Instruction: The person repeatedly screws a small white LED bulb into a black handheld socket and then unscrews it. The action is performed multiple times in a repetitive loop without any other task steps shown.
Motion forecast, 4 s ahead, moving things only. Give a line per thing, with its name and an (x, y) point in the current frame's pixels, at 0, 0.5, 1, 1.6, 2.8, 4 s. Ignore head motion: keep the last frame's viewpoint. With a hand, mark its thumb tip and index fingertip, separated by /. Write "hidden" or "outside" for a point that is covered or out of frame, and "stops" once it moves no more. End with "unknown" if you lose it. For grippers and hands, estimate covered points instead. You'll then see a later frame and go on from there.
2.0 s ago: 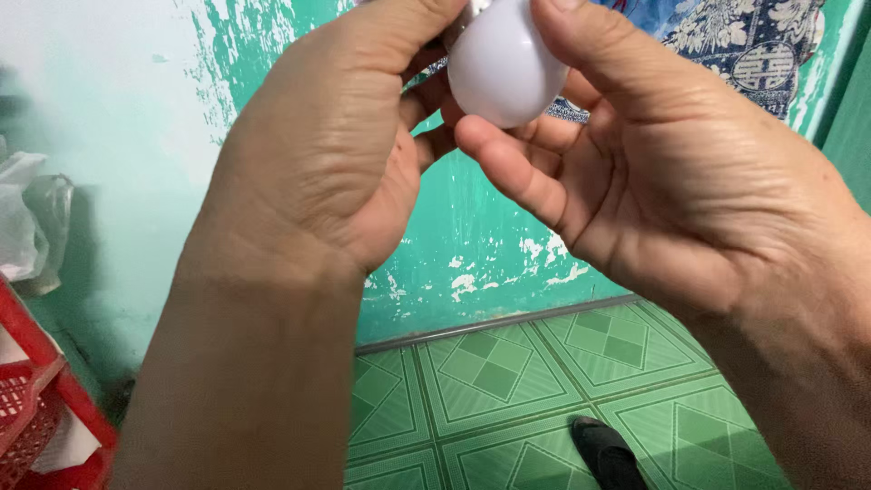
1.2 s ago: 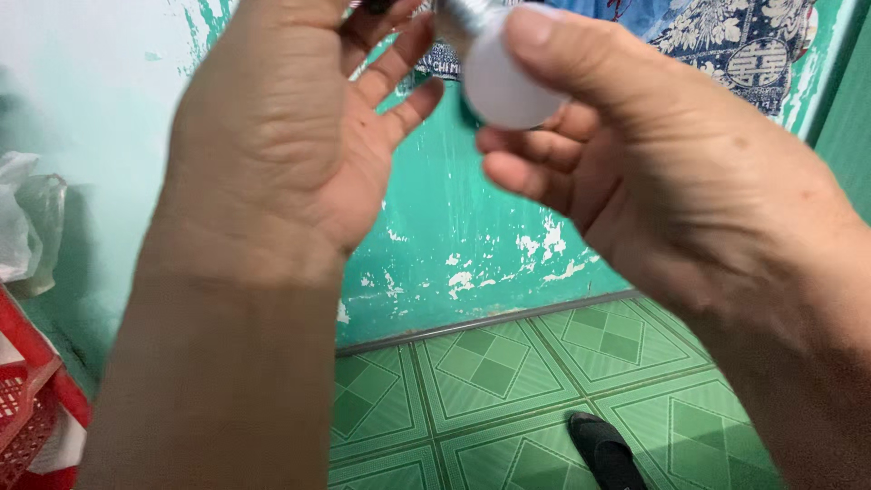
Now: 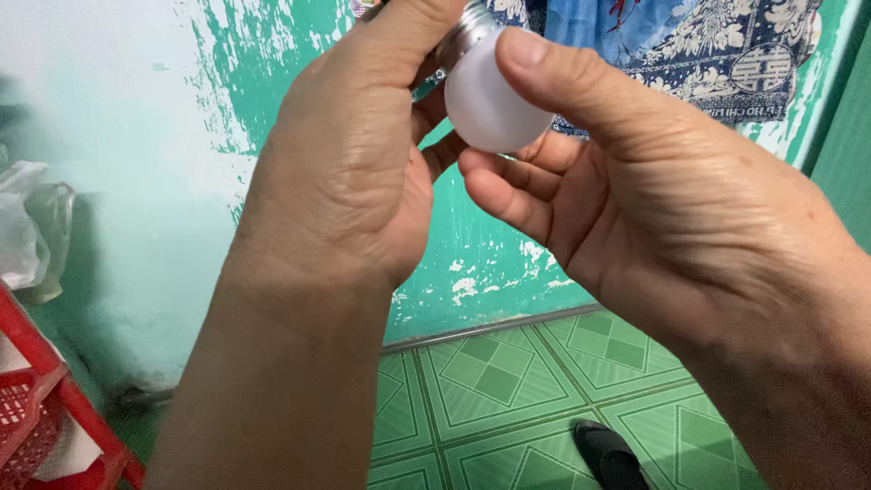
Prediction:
small white LED bulb: (494, 86) (512, 81) (531, 69) (509, 78) (510, 84) (513, 87)
black bulb socket: (388, 8) (447, 42) (443, 36) (432, 24) (441, 21) (440, 20)
left hand: outside/(475, 16) outside/(487, 1) outside/(505, 5) outside/(492, 12) outside/(490, 3) outside
right hand: (531, 43)/(490, 63) (559, 15)/(519, 50) outside/(492, 69) (583, 23)/(490, 94) (575, 31)/(507, 97) (578, 32)/(500, 80)

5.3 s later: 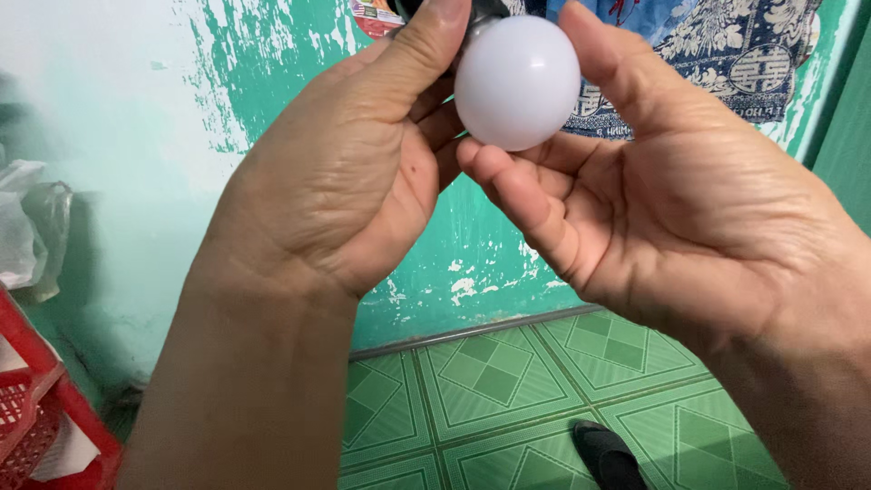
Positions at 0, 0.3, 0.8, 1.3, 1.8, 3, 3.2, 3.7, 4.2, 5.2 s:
small white LED bulb: (516, 80) (516, 84) (507, 87) (495, 97) (522, 68) (522, 87) (509, 99) (526, 78) (512, 95) (505, 104)
black bulb socket: (446, 11) (443, 13) (438, 16) (433, 18) (437, 12) (445, 20) (444, 20) (438, 19) (446, 27) (443, 32)
left hand: outside/(503, 9) outside/(495, 18) outside/(495, 25) outside/(484, 26) outside/(482, 11) outside/(488, 1) outside/(488, 6) outside/(491, 6) outside/(493, 16) (450, 6)/(486, 17)
right hand: (584, 14)/(496, 103) (583, 23)/(488, 124) (565, 46)/(510, 78) (532, 68)/(486, 119) (606, 8)/(509, 65) (568, 42)/(496, 104) (564, 51)/(508, 92) (593, 19)/(503, 103) (583, 37)/(500, 103) (563, 61)/(516, 108)

